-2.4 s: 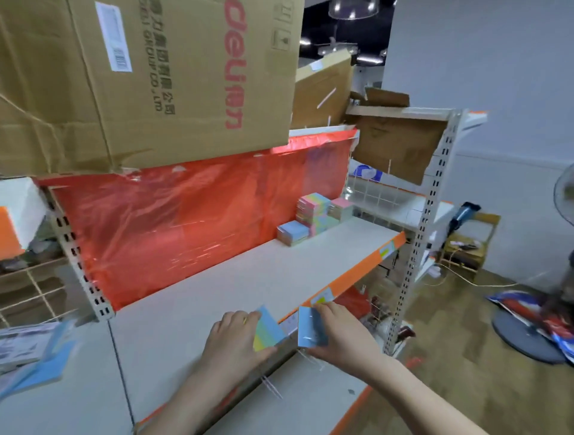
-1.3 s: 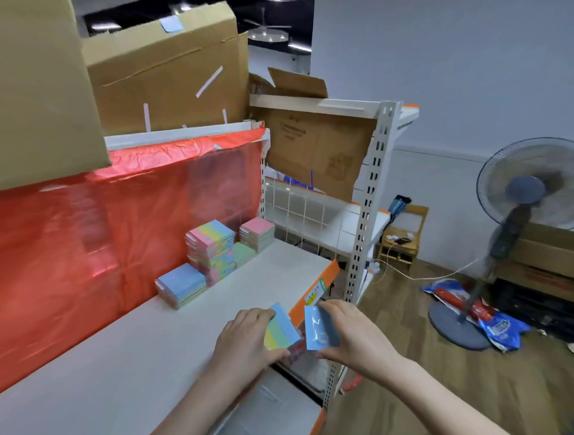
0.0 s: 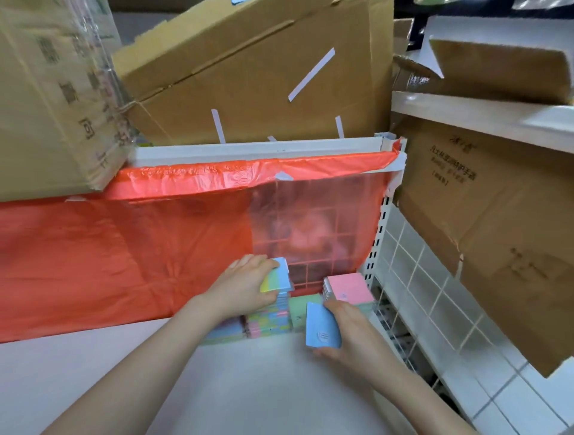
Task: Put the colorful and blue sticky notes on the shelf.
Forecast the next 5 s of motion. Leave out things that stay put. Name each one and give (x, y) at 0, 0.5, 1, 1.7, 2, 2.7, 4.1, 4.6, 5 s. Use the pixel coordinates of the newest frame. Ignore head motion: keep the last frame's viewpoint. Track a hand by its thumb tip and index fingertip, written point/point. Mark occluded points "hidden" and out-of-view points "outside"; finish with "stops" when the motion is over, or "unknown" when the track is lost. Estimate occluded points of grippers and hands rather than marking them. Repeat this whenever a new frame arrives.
rainbow-striped sticky note pack: (275, 276) (272, 276) (265, 276) (257, 279) (257, 279) (257, 279) (259, 275) (261, 276) (264, 278)
blue sticky note pack: (322, 326) (312, 315) (303, 308) (181, 328) (208, 311) (210, 311) stops
left hand: (279, 289)/(281, 257) (274, 299)/(278, 257) (269, 294)/(262, 252) (172, 325)/(176, 303) (192, 338)/(201, 311) (202, 322)/(208, 299) (257, 303)/(245, 273) (255, 291)/(245, 272) (240, 312)/(226, 296)
right hand: (311, 345)/(319, 300) (302, 332)/(310, 288) (293, 330)/(306, 283) (197, 334)/(197, 319) (219, 348)/(214, 327) (270, 304)/(275, 278) (283, 292)/(278, 275) (287, 289)/(280, 277) (311, 317)/(301, 308)

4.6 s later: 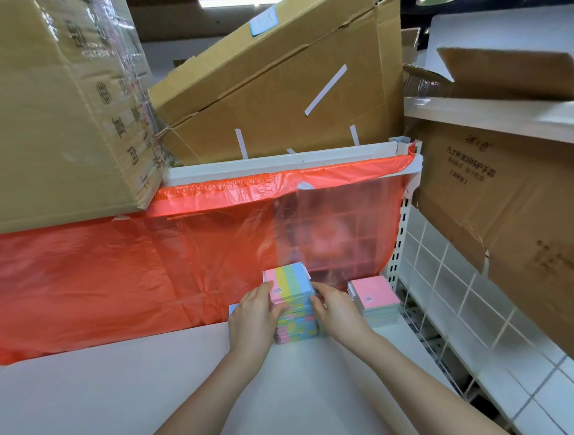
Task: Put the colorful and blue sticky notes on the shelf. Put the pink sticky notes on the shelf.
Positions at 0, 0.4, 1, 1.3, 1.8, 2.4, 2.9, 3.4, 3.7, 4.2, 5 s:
left hand: (283, 297)/(272, 279) (270, 318)/(255, 302) outside/(155, 425) outside outside outside outside outside outside outside outside
right hand: (313, 293)/(305, 282) (339, 320)/(328, 313) (238, 389)/(230, 384) outside outside outside outside outside outside outside outside

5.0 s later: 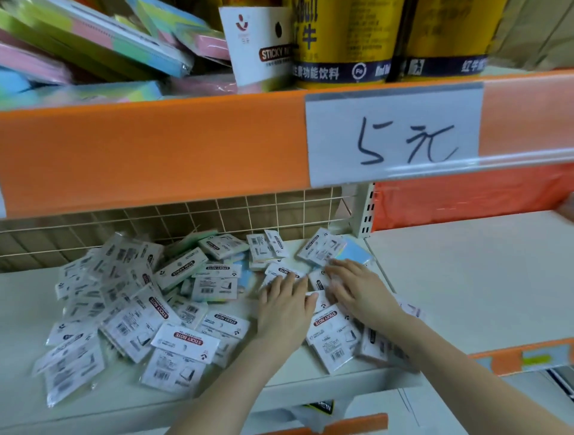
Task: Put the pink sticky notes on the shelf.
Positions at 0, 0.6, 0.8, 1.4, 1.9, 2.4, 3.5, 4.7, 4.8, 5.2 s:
pink sticky note pack: hidden hidden hidden (399, 305) (373, 302) (357, 313) (406, 298) outside outside outside
pink sticky note pack: (386, 336) (385, 329) (389, 319) (414, 295) (404, 312) (408, 317) (466, 301) outside outside outside
left hand: (315, 288)/(304, 272) (364, 350)/(340, 293) (353, 348)/(334, 303) (409, 332)/(394, 267) (391, 325)/(367, 260) (363, 330)/(358, 278) (406, 326)/(392, 294) outside outside outside
right hand: (331, 279)/(324, 264) (372, 367)/(372, 301) (378, 341)/(379, 295) (405, 274)/(413, 289) (408, 297)/(398, 290) (418, 321)/(425, 280) (458, 319)/(453, 275) outside outside outside

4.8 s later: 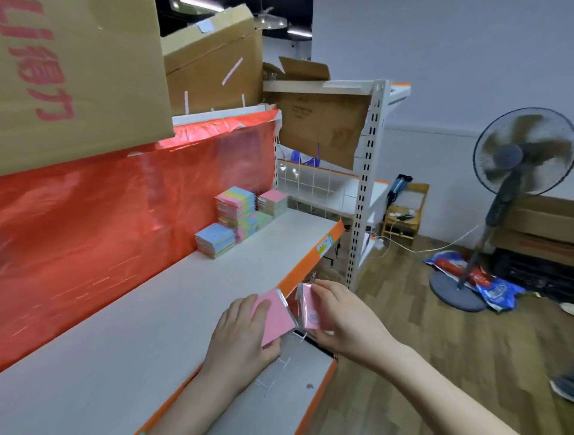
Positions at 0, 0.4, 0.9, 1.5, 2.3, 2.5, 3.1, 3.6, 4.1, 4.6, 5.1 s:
pink sticky note pack: (274, 317) (292, 261) (282, 222) (279, 209) (279, 209) (281, 195) (279, 191) stops
pink sticky note pack: (310, 307) (316, 249) (302, 208) (279, 185) (275, 187) (282, 180) hidden hidden hidden hidden hidden
left hand: (274, 342)/(264, 314) (294, 277)/(286, 262) (285, 232)/(277, 229) (286, 212)/(275, 199) (287, 210)/(275, 198) (290, 196)/(275, 188) (284, 194)/(274, 187) (283, 194)/(275, 184) (280, 199)/(278, 201) (245, 258)/(244, 262) (140, 403)/(135, 398)
right hand: (313, 330)/(312, 289) (318, 266)/(317, 242) (304, 224)/(299, 203) (282, 194)/(271, 185) (279, 196)/(264, 187) (296, 185)/(284, 179) (300, 201)/(292, 194) (292, 196)/(285, 190) (298, 194)/(291, 192) (259, 234)/(246, 241) (187, 318)/(166, 319)

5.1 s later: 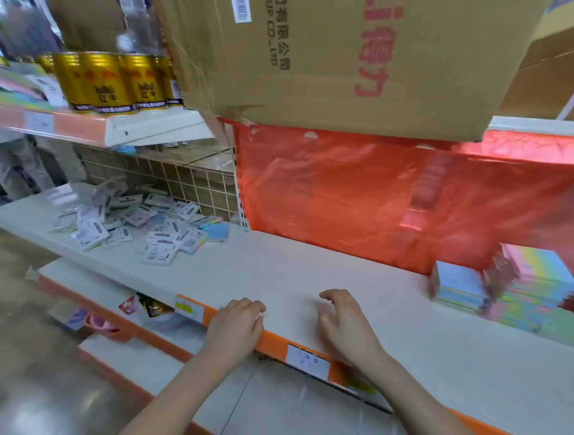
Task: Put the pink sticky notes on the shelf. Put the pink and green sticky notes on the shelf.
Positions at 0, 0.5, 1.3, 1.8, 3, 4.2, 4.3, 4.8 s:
pink sticky note pack: hidden hidden (175, 245) (169, 255) (210, 274) (239, 279) (249, 283) (342, 342)
green-edged striped sticky note pack: hidden hidden hidden (176, 237) (234, 284) (251, 289) (264, 295) (370, 372)
left hand: (258, 315)/(263, 311) (166, 298)/(174, 287) (172, 253)/(163, 239) (171, 267)/(164, 247) (197, 263)/(197, 264) (221, 290)/(240, 280) (231, 295)/(251, 282) (323, 364)/(341, 334)
right hand: (321, 308)/(319, 292) (219, 290)/(221, 276) (173, 254)/(182, 232) (179, 269)/(184, 255) (253, 287)/(257, 293) (244, 304)/(280, 276) (257, 310)/(293, 282) (348, 382)/(406, 351)

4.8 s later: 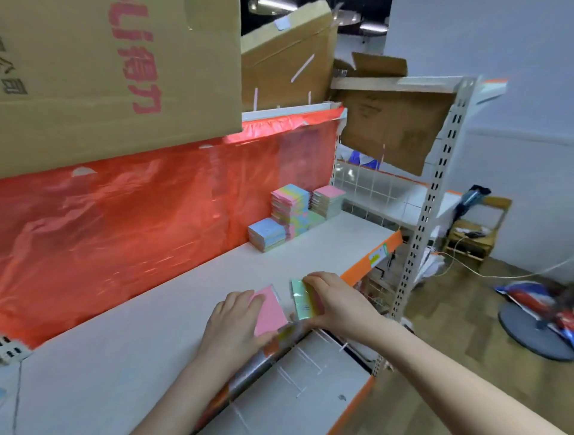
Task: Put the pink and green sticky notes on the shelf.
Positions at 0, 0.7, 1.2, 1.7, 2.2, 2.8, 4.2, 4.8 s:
pink sticky note pack: (268, 311) (328, 266) (315, 223) (277, 212) (273, 210) (332, 175) (341, 180) (337, 182)
green-edged striped sticky note pack: (305, 299) (358, 261) (339, 214) (292, 191) (288, 194) (292, 190) stops
left hand: (276, 333)/(261, 310) (339, 281)/(325, 261) (324, 231)/(310, 219) (290, 215)/(271, 211) (289, 213)/(268, 212) (343, 178)/(328, 166) (344, 183)/(340, 181) (302, 201)/(280, 193)
right hand: (297, 322)/(302, 274) (355, 271)/(353, 240) (337, 222)/(334, 196) (298, 200)/(285, 180) (295, 203)/(278, 186) (348, 185)/(339, 182) (353, 181)/(345, 177) (304, 200)/(299, 186)

